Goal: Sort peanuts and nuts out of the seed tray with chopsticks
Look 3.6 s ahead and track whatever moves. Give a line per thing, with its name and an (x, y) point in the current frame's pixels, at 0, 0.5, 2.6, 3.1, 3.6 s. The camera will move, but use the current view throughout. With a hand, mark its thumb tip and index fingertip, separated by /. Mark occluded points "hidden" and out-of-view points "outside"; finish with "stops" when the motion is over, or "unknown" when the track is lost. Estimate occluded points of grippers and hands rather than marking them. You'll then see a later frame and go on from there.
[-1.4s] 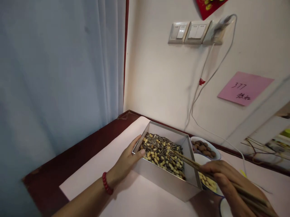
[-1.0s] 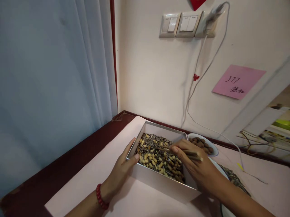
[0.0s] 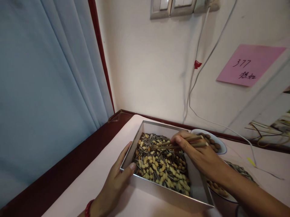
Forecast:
pair of wooden chopsticks: (180, 143) (175, 143) hidden hidden outside
left hand: (132, 160)/(130, 143) (132, 161)/(131, 143) (136, 156)/(132, 140) (139, 154)/(133, 140) (134, 157)/(131, 141)
right hand: (176, 136)/(177, 148) (170, 137)/(170, 148) unknown

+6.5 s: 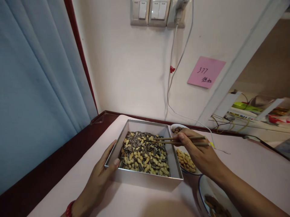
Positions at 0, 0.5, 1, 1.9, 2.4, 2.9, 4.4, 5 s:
pair of wooden chopsticks: (180, 141) (201, 148) (233, 158) (172, 141) (191, 147) (223, 158) (214, 156) (172, 149)

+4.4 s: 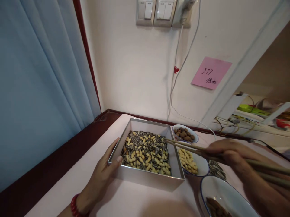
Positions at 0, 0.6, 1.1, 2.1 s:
pair of wooden chopsticks: (217, 157) (174, 148) (168, 136) (160, 136)
right hand: (214, 152)/(201, 150) (167, 142)/(170, 154) (162, 132)/(161, 138) (158, 128)/(155, 136)

